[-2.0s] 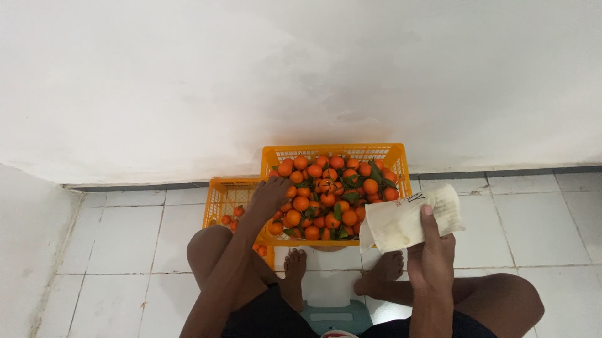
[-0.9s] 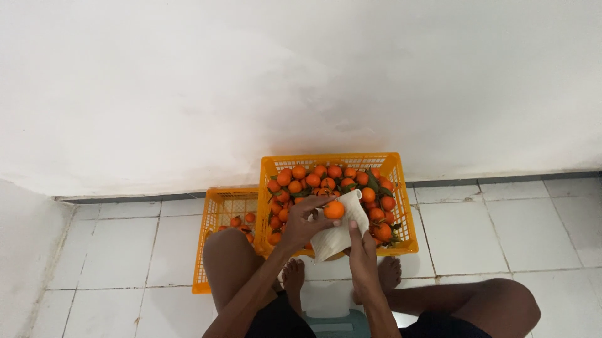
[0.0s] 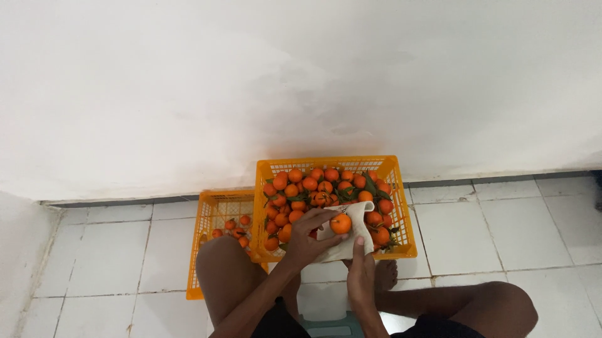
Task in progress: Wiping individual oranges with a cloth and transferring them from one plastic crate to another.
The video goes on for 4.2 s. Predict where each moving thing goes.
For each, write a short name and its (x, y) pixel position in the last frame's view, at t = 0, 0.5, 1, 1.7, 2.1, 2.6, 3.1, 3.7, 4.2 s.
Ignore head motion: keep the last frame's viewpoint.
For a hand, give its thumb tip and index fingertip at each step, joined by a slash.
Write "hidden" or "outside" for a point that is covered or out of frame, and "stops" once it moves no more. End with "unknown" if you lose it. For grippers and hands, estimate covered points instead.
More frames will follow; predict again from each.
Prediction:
white printed cloth: (349, 236) (356, 232) (367, 219) (356, 216) (358, 220) (360, 224) (358, 223) (352, 221) (351, 222)
orange: (340, 223) (345, 224) (359, 229) (356, 229) (362, 233) (352, 231) (348, 235) (360, 245) (364, 246)
left hand: (345, 240)/(341, 214) (353, 242)/(342, 215) (365, 247)/(356, 217) (365, 248)/(352, 220) (369, 250)/(358, 220) (361, 247)/(348, 221) (356, 252)/(345, 222) (365, 263)/(354, 232) (369, 265)/(358, 236)
right hand: (361, 238)/(354, 242) (367, 243)/(357, 234) (378, 245)/(361, 242) (378, 251)/(357, 249) (381, 246)/(365, 255) (371, 248)/(359, 236) (368, 249)/(360, 225) (379, 243)/(355, 244) (387, 242)/(362, 243)

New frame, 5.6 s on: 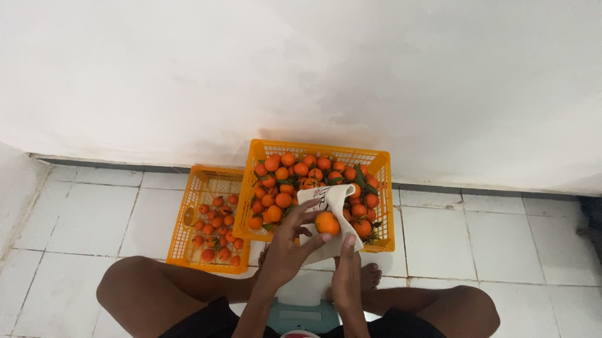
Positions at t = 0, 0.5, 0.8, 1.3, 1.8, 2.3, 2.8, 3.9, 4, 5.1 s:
white printed cloth: (329, 216) (330, 220) (332, 211) (337, 209) (342, 216) (337, 217) (339, 215) (324, 214) (327, 216) (341, 217)
left hand: (329, 239)/(320, 204) (329, 238)/(320, 212) (334, 241)/(323, 208) (326, 232)/(322, 218) (336, 249)/(333, 217) (330, 243)/(325, 212) (334, 252)/(331, 222) (335, 248)/(326, 219) (336, 243)/(326, 214) (333, 247)/(328, 219)
right hand: (353, 240)/(339, 235) (349, 242)/(333, 236) (349, 235)/(330, 231) (343, 245)/(332, 253) (356, 240)/(332, 253) (346, 245)/(339, 224) (350, 244)/(339, 224) (358, 243)/(332, 249) (353, 248)/(329, 261) (346, 244)/(335, 219)

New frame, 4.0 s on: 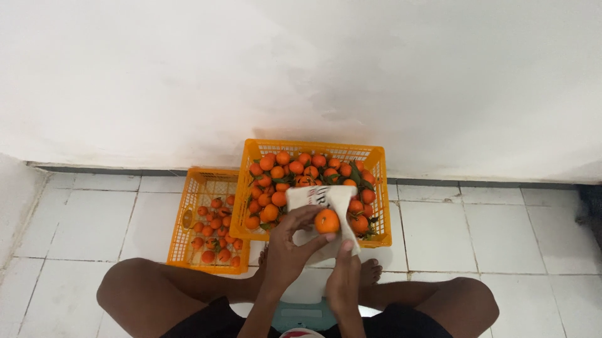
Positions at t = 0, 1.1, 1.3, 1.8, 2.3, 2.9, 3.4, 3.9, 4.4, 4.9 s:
white printed cloth: (325, 214) (338, 215) (321, 216) (325, 217) (326, 220) (337, 218) (328, 224) (323, 221) (321, 212) (319, 210)
orange: (326, 222) (325, 229) (325, 231) (320, 220) (324, 223) (334, 238) (337, 247) (333, 234) (327, 228) (319, 221)
left hand: (333, 241)/(323, 212) (330, 245)/(325, 217) (327, 247)/(324, 219) (327, 236)/(320, 211) (332, 243)/(324, 214) (335, 256)/(334, 230) (338, 265)/(333, 235) (336, 253)/(330, 225) (328, 244)/(323, 216) (325, 241)/(318, 212)
right hand: (351, 245)/(328, 259) (343, 242)/(332, 216) (345, 240)/(330, 220) (339, 243)/(330, 219) (345, 247)/(331, 232) (351, 243)/(339, 216) (359, 243)/(339, 229) (355, 244)/(339, 236) (343, 242)/(334, 214) (333, 240)/(329, 215)

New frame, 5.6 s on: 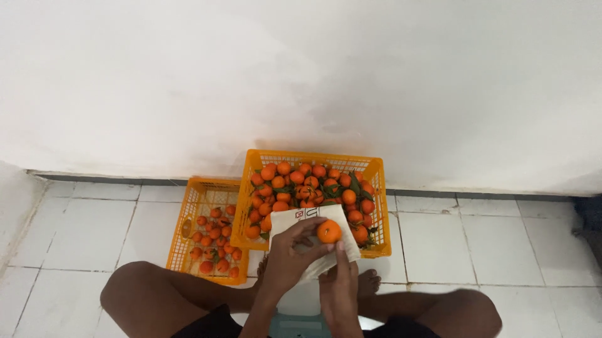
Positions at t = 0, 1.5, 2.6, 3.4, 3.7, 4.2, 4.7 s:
white printed cloth: (312, 235) (328, 230) (337, 226) (332, 229) (326, 226) (321, 226) (317, 231)
orange: (328, 232) (320, 240) (332, 245) (326, 236) (328, 246) (329, 240) (328, 230)
left hand: (331, 250)/(325, 220) (325, 256)/(319, 227) (336, 264)/(334, 235) (329, 255)/(326, 225) (328, 261)/(326, 234) (331, 257)/(328, 228) (334, 252)/(326, 221)
right hand: (341, 246)/(327, 237) (335, 254)/(327, 234) (346, 254)/(343, 229) (345, 256)/(338, 235) (342, 251)/(328, 230) (350, 250)/(338, 243) (349, 252)/(342, 249)

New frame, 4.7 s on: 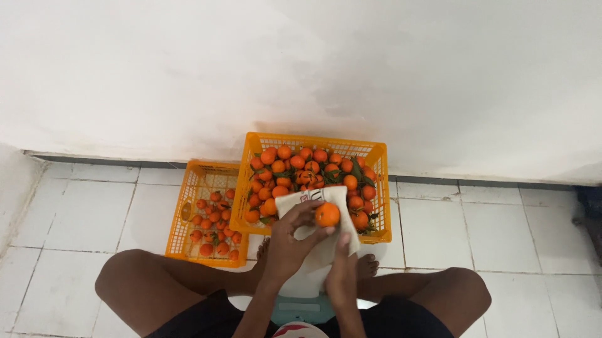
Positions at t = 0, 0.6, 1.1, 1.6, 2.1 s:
white printed cloth: (316, 216) (319, 222) (322, 223) (329, 231) (328, 228)
orange: (327, 215) (330, 218) (334, 226) (336, 226) (327, 218)
left hand: (333, 237)/(325, 206) (339, 239)/(328, 210) (339, 246)/(330, 217) (344, 246)/(332, 216) (334, 239)/(326, 209)
right hand: (348, 238)/(341, 235) (351, 240)/(339, 231) (349, 246)/(339, 234) (357, 250)/(344, 234) (343, 248)/(341, 222)

